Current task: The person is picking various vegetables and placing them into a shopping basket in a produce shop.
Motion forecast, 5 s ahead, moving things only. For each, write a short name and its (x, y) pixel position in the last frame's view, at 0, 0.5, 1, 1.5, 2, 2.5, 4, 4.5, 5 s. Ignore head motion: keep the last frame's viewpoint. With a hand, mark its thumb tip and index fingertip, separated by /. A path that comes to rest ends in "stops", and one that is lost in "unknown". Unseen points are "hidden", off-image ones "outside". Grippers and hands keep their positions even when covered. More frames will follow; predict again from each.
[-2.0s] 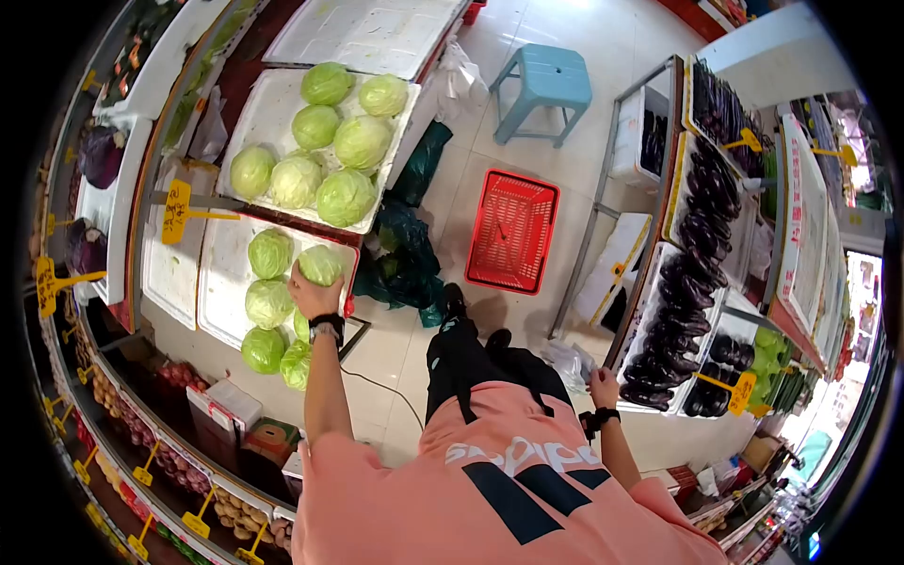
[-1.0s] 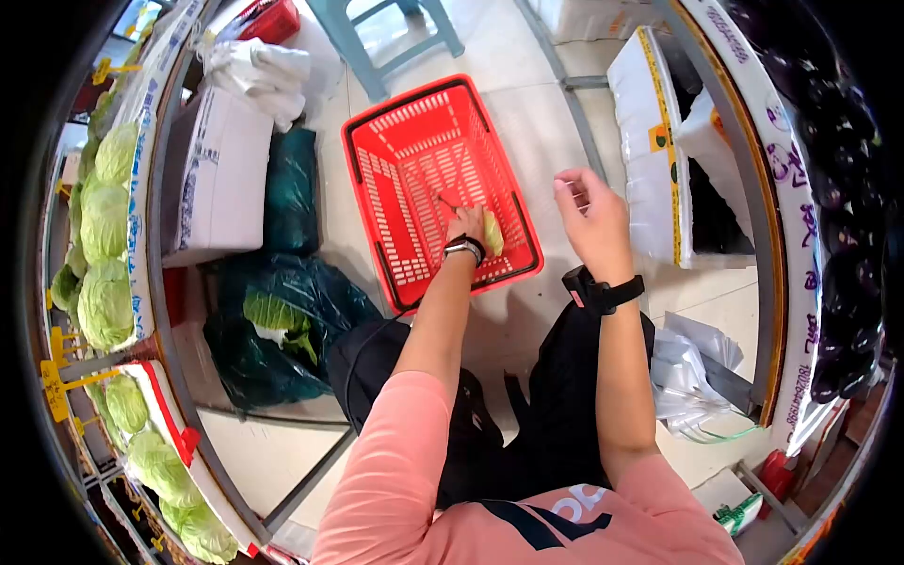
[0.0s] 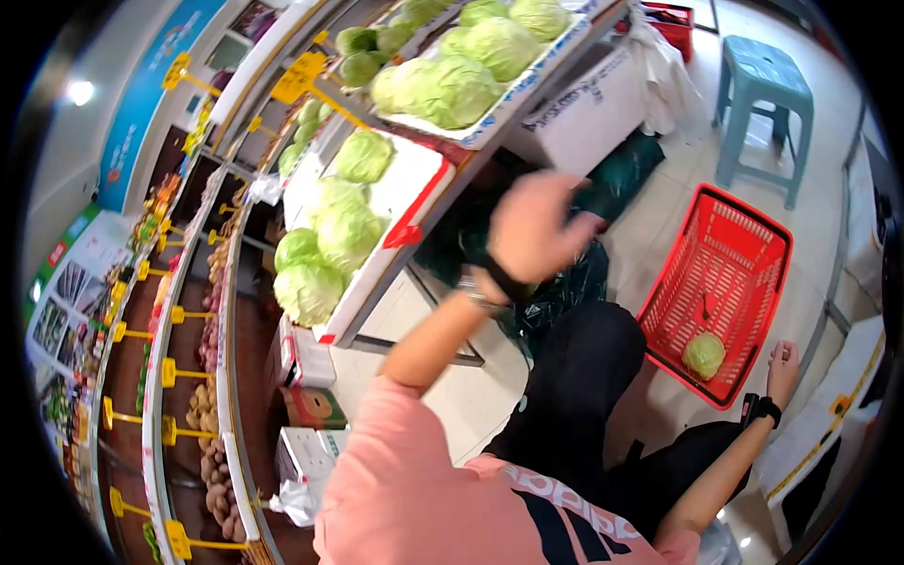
small green cabbage: (349, 236) (354, 225) (481, 192) (704, 325) (688, 321) (711, 296) (721, 313) stops
light green cabbage: (308, 291) (308, 291) (308, 291) (308, 291) (308, 291) (308, 291) (308, 291) (316, 285) (414, 251)
left hand: (591, 220)/(580, 183) (374, 233)/(330, 205) (509, 234)/(461, 148) (701, 345)/(716, 304) (684, 345)/(697, 298) (707, 313)/(728, 280) (315, 263)/(269, 247) (323, 287)/(280, 266) (447, 302)/(364, 226)
right hand: (782, 342)/(781, 346) (773, 329)/(773, 331) (786, 341)/(786, 341) (755, 362)/(759, 361) (722, 380)/(732, 376) (723, 388)/(736, 382) (743, 339)/(747, 338) (741, 336)/(752, 333) (738, 342)/(746, 341)

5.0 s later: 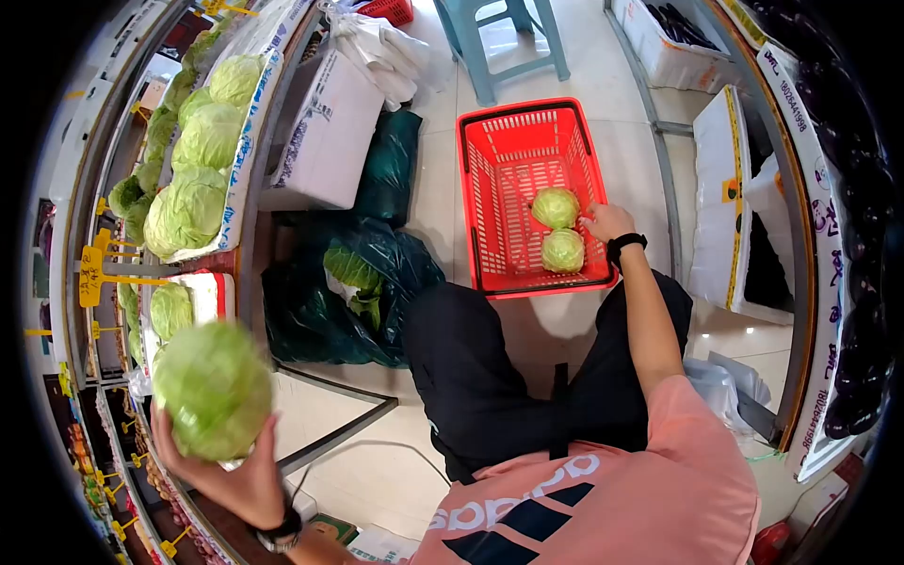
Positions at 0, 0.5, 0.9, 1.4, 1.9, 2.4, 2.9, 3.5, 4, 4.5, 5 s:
light green cabbage: (213, 391) (524, 157) (514, 169) (520, 175) (513, 197) stops
bright green smooth cabbage: (189, 427) (189, 427) (189, 427) (189, 427) (189, 427) (194, 427) (195, 429) (200, 431) (200, 432) (165, 455) (512, 233)
left hand: (264, 413)/(162, 406) (531, 178)/(526, 134) (523, 189)/(523, 151) (516, 179)/(510, 151) (367, 267)/(346, 240) (184, 419)/(156, 431) (194, 429)/(165, 422) (207, 440)/(174, 426) (205, 434)/(173, 434) (155, 473)/(149, 462) (526, 287)/(499, 203)
right hand: (584, 221)/(592, 214) (598, 266)/(608, 254) (624, 317)/(637, 292) (610, 309)/(622, 290) (575, 255)/(579, 242) (552, 274)/(551, 259) (545, 283)/(553, 276) (546, 272)/(552, 270) (546, 273)/(550, 268) (540, 281)/(554, 279) (535, 326)/(546, 310)

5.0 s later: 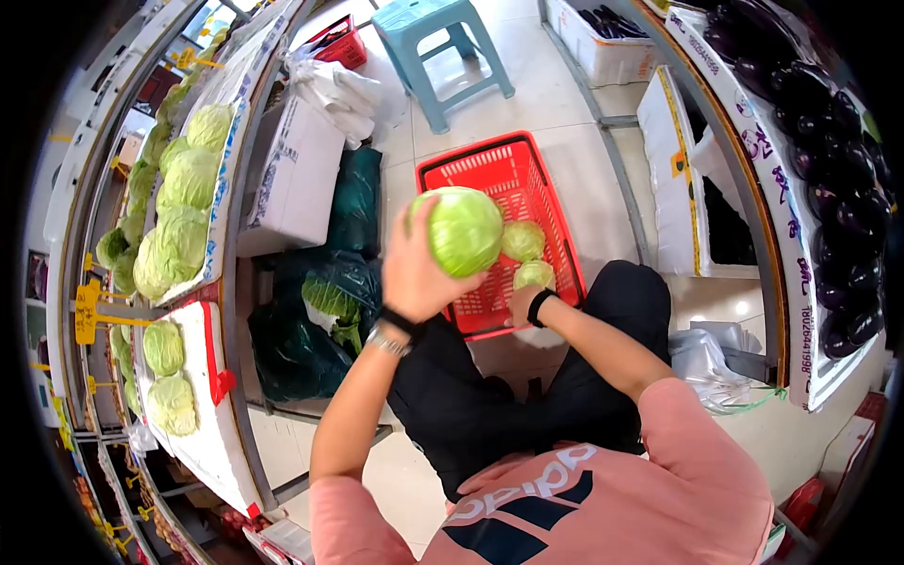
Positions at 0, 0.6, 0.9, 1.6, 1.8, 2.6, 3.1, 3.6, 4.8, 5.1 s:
small pale green cabbage: (534, 278) (534, 278) (534, 278) (534, 278) (534, 278) (534, 278) (530, 296) (529, 296) (533, 285) (533, 286)
bright green smooth cabbage: (460, 232) (513, 200) stops
whitish green cabbage: (172, 404) (172, 404) (172, 404) (172, 404) (172, 404) (171, 408) (172, 409) (132, 375) (494, 272) (494, 275)
left hand: (475, 273)/(435, 199) (523, 222)/(525, 176) (521, 225)/(526, 180) (518, 225)/(507, 187) (470, 250)/(458, 218) (169, 394)/(149, 403) (167, 396)/(162, 413) (126, 392)/(122, 387) (489, 288)/(485, 254) (501, 292)/(484, 257)
right hand: (506, 326)/(516, 311) (496, 363)/(498, 352) (488, 369)/(487, 349) (501, 342)/(510, 332) (511, 324)/(518, 310) (520, 295)/(520, 283) (515, 293)/(522, 284) (517, 295)/(522, 285) (527, 291)/(537, 280) (531, 291)/(540, 282)

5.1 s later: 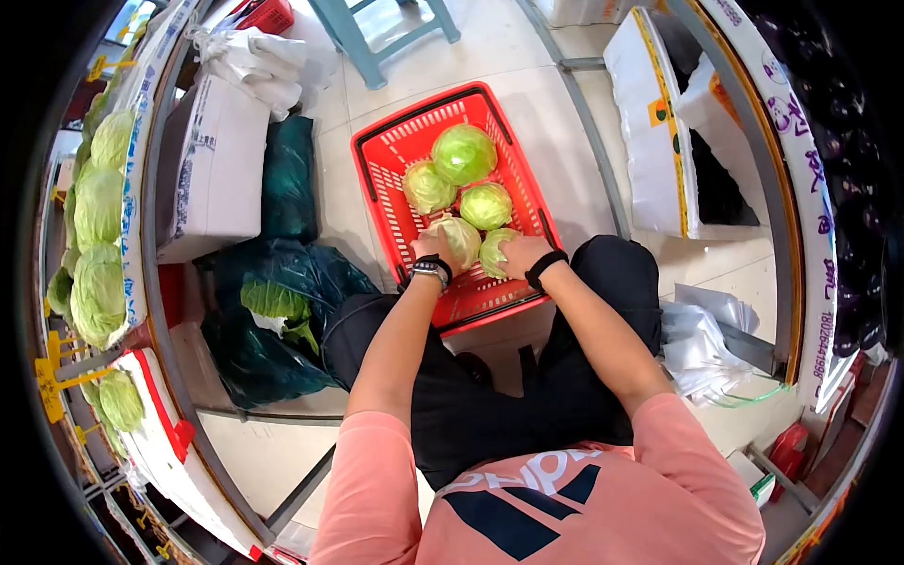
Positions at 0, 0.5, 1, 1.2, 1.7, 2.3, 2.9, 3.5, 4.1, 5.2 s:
light green leafy cabbage: (120, 401) (120, 401) (120, 396) (120, 394) (77, 414) (399, 218) (501, 226) (489, 226) stops
large green cabbage: (99, 292) (99, 292) (99, 292) (99, 292) (99, 292) (99, 292) (99, 292) (99, 292) (106, 276) (417, 215)
left hand: (462, 264)/(439, 225) (190, 370)/(172, 340) (121, 383)/(100, 406) (127, 383)/(102, 407) (68, 416)/(77, 423) (410, 271)/(363, 180) (503, 252)/(499, 199) (131, 277)/(94, 253) (112, 265)/(76, 287) (412, 271)/(431, 180)
right hand: (498, 264)/(507, 250) (494, 248)/(498, 230) (497, 248)/(500, 230) (500, 251)/(504, 232) (491, 249)/(495, 230) (500, 214)/(509, 200) (519, 222)/(530, 213) (512, 209)/(521, 197) (507, 211)/(521, 204) (512, 221)/(523, 214)

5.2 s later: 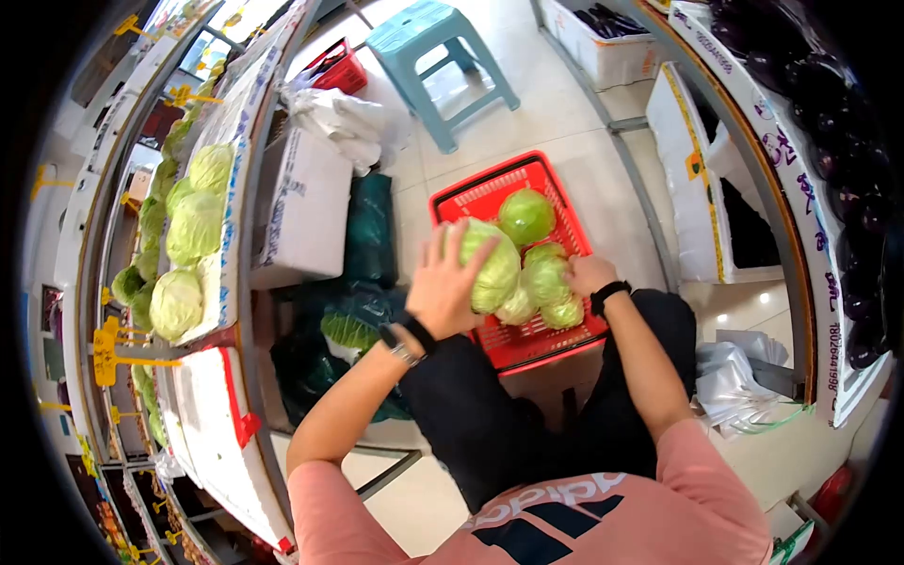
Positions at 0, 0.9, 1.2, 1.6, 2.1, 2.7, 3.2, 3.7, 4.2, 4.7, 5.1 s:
large pale cabbage: (196, 226) (196, 226) (196, 226) (196, 225) (190, 206) (185, 192) (449, 174) (473, 211) stops
left hand: (478, 310)/(495, 237) (499, 291)/(504, 241) (393, 239)/(381, 213) (187, 232)/(146, 227) (205, 206)/(166, 216) (203, 196)/(153, 186) (455, 207)/(430, 143) (488, 220)/(453, 185) (480, 235)/(455, 202) (462, 268)/(440, 265) (467, 264)/(448, 265)
right hand: (565, 276)/(575, 269) (558, 307)/(569, 297) (565, 288)/(572, 273) (562, 287)/(569, 271) (566, 299)/(579, 288) (558, 300)/(572, 292) (558, 301)/(572, 290) (557, 314)/(568, 301) (556, 307)/(570, 303) unknown

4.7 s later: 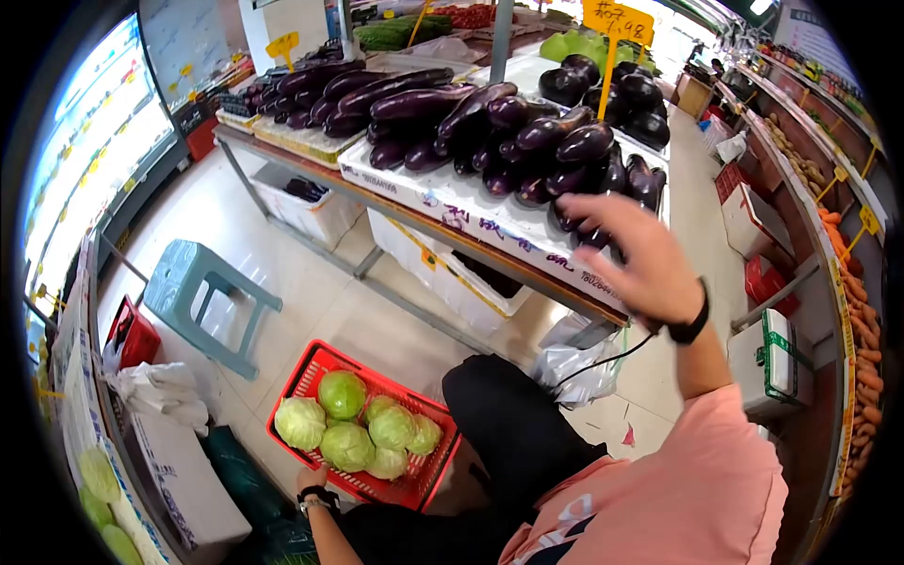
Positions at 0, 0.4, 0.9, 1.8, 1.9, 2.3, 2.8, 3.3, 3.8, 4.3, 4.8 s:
long purple eggplant: (585, 144) (585, 144) (585, 144) (597, 136) (600, 128) (615, 114) (688, 158) (654, 185) (659, 396) (393, 465) (322, 481)
left hand: (328, 465)/(312, 473) (328, 459)/(316, 469) (352, 496)/(339, 495) (238, 448)/(236, 441) (222, 396)/(224, 395) (223, 336)/(228, 332) (189, 314)/(202, 309) (136, 301)/(150, 298) (162, 224)/(174, 225) (184, 162)/(192, 164) (173, 136)/(186, 139)
right hand: (582, 256)/(573, 204) (609, 166)/(593, 120) (610, 149)/(574, 112) (579, 142)/(617, 163) (588, 123)/(618, 154) (628, 111)/(612, 123) (725, 163)/(690, 184) (725, 191)/(640, 225) (674, 451)/(639, 428) (367, 525)/(326, 478) (284, 497)/(287, 470)

